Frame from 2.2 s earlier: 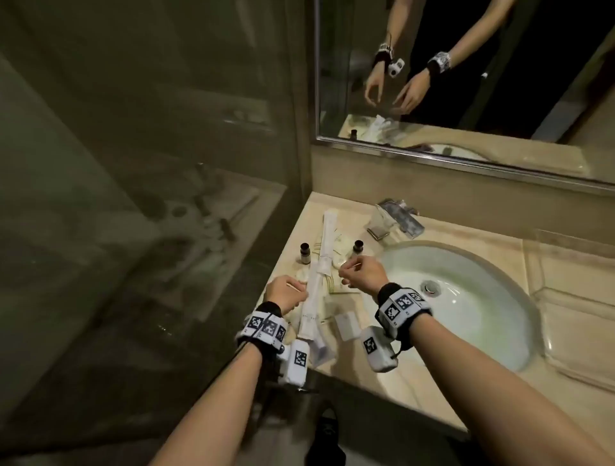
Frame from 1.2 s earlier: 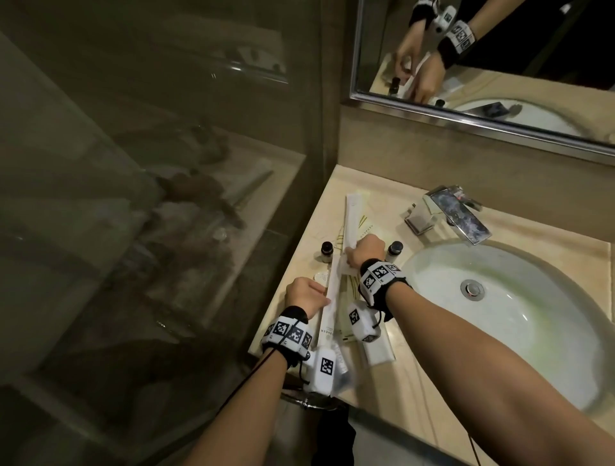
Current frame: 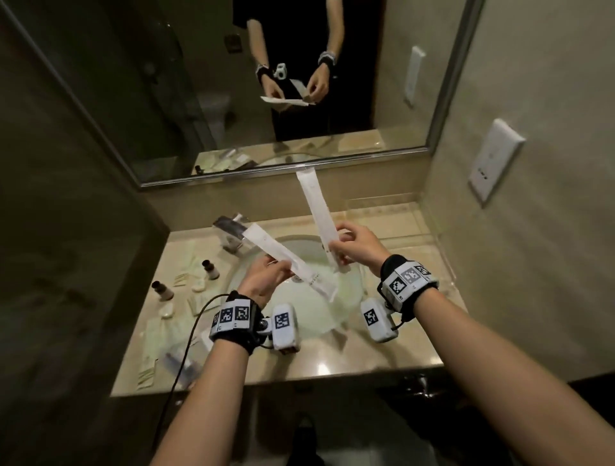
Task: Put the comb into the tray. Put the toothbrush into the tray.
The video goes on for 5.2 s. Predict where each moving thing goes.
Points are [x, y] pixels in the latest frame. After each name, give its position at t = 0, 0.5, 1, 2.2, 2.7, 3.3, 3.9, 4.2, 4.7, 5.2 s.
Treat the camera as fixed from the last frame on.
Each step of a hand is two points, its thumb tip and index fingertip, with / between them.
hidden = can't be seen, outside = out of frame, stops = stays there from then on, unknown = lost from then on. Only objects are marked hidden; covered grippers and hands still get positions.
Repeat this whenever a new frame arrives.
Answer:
long white wrapped packet: [288, 259] [335, 243] [320, 236] [379, 243] [399, 277] stops
long white wrapped packet: [319, 214] [394, 225] [386, 273] [402, 270] hidden hidden hidden hidden hidden hidden
left hand: [290, 268]/[293, 263] [335, 240]/[335, 242] [320, 233]/[319, 234] [382, 240]/[377, 243] [379, 271]/[384, 265] [372, 276]/[378, 273] [371, 275]/[379, 269] [354, 259]/[358, 256] [277, 285]/[278, 282] [198, 320]/[198, 315]
right hand: [333, 248]/[329, 236] [403, 242]/[404, 239] [408, 269]/[400, 267] [401, 247]/[399, 244] [426, 268]/[418, 271] [426, 274]/[418, 268] [425, 268]/[420, 262] [399, 235]/[398, 235] [313, 250]/[309, 251] [230, 280]/[229, 281]

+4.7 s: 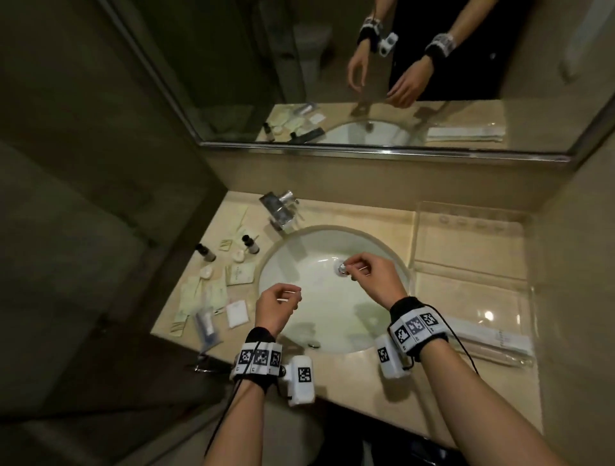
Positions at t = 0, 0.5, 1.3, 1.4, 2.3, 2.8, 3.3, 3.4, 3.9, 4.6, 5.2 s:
long pale yellow packet: [185, 306] [185, 306] [187, 292] [187, 290] [173, 242] [175, 226] [248, 198] [272, 201] [387, 244] [398, 283] [390, 278]
long pale yellow packet: [232, 229] [232, 229] [232, 229] [232, 229] [232, 220] [215, 204] [276, 183] [303, 191] [434, 253] [460, 285] [455, 286]
left hand: [298, 296]/[301, 292] [219, 301]/[221, 297] [184, 301]/[179, 294] [181, 296]/[179, 290] [170, 233]/[170, 233] [170, 218]/[172, 216] [247, 189]/[253, 185] [272, 190]/[281, 189] [406, 235]/[402, 238] [410, 274]/[410, 277] [395, 266]/[396, 272]
right hand: [350, 268]/[346, 268] [257, 271]/[255, 272] [208, 243]/[208, 244] [207, 234]/[208, 235] [226, 230]/[244, 215] [213, 206]/[219, 207] [277, 192]/[284, 190] [305, 200]/[312, 198] [444, 263]/[451, 261] [478, 291]/[474, 298] [457, 295]/[467, 299]

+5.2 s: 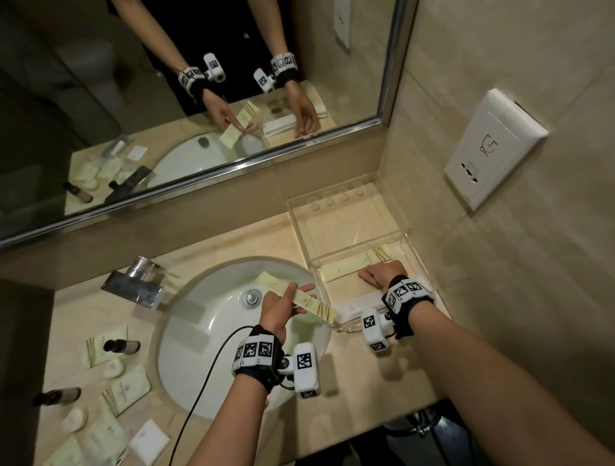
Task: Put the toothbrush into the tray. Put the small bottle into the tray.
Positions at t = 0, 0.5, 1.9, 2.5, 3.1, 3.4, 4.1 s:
long pale yellow packet: [297, 297] [301, 289] [353, 264] [351, 263] stops
left hand: [296, 282]/[299, 288] [294, 278]/[306, 280] [321, 280]/[329, 277] [330, 282]/[331, 274] [322, 283]/[326, 276] [273, 293]/[280, 290] [77, 431]/[78, 423]
right hand: [359, 272]/[367, 269] [372, 269]/[390, 255] [372, 267]/[387, 262] [378, 260]/[385, 254] [383, 256]/[388, 250] [328, 255]/[329, 252] [121, 362]/[128, 359]

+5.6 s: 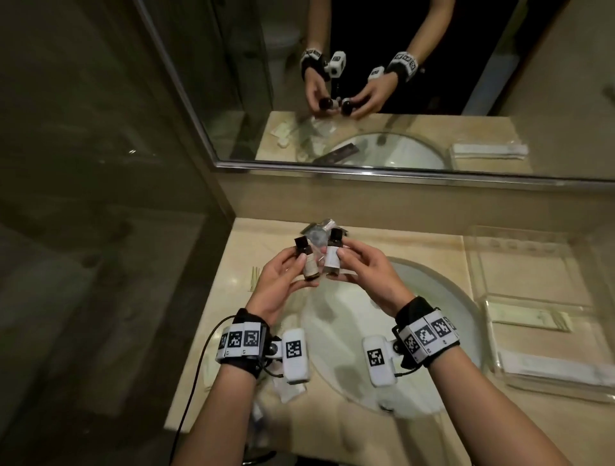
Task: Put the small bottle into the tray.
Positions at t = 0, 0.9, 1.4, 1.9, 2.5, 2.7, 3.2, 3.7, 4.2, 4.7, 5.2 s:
small black-capped bottle with beige label: [307, 258] [538, 292] [543, 328] [548, 334] [571, 340] [573, 343] [579, 343] stops
small black-capped bottle with white label: [332, 252] [576, 305] [587, 342] [593, 343] [599, 344] [600, 345] stops
left hand: [304, 256]/[311, 249] [558, 298]/[544, 281] [558, 335]/[556, 327] [568, 339]/[549, 330] [595, 346]/[574, 337] [592, 344]/[575, 336] [593, 347]/[583, 337] [597, 353]/[587, 340] [579, 342]/[567, 335] [449, 328]/[446, 329] [297, 352]/[298, 352]
right hand: [339, 253]/[332, 242] [593, 310]/[580, 300] [589, 342]/[606, 340] [596, 344]/[614, 341] [614, 355]/outside outside outside outside outside [489, 324]/[482, 314] [341, 339]/[336, 333]

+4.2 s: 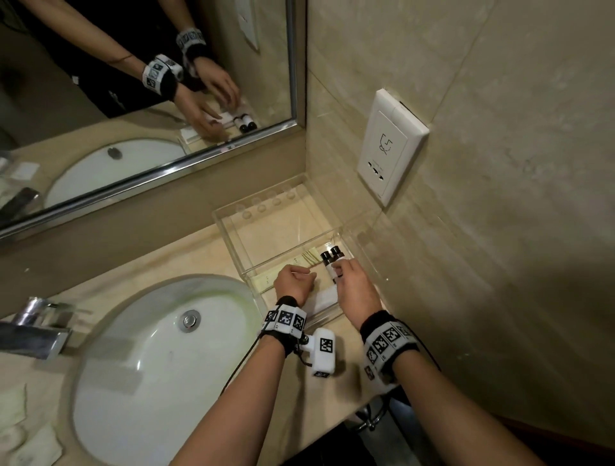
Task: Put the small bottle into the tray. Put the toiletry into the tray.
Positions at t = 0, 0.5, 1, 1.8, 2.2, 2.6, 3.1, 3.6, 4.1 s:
translucent packet with dark item: hidden outside outside outside outside [97, 398] [256, 307] [290, 289] [290, 289]
translucent packet with white pad: outside outside outside outside outside [113, 382] [272, 294] [317, 278] [316, 287]
left hand: [315, 274]/[308, 273] [189, 345]/[189, 346] outside outside outside [69, 431]/[53, 416] [258, 318]/[247, 295] [250, 309]/[252, 301] [259, 297]/[261, 294]
right hand: [343, 280]/[333, 265] [222, 317]/[215, 310] [65, 446]/[60, 442] outside outside [102, 392]/[107, 383] [266, 297]/[268, 288] [311, 279]/[322, 271] [313, 287]/[328, 279]

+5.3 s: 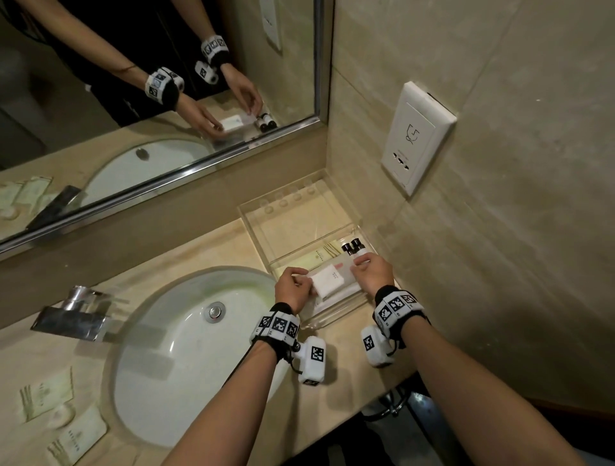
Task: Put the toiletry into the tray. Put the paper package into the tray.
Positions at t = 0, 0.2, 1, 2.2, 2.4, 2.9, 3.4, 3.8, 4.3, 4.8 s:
pale yellow striped paper sachet: outside outside outside outside outside outside outside outside [9, 443] [177, 331]
pale yellow striped paper sachet: outside outside outside outside outside outside outside outside [49, 408] [240, 275]
left hand: [306, 279]/[307, 273] [305, 280]/[307, 275] [307, 282]/[311, 278] [139, 414]/[142, 405] outside/[94, 463] outside outside outside outside [184, 323]/[180, 313]
right hand: [354, 268]/[354, 264] [354, 269]/[353, 266] [346, 281]/[340, 269] [161, 363]/[164, 360] [112, 415]/[117, 408] outside/[49, 451] outside outside [38, 404]/[32, 386] [245, 276]/[249, 256]

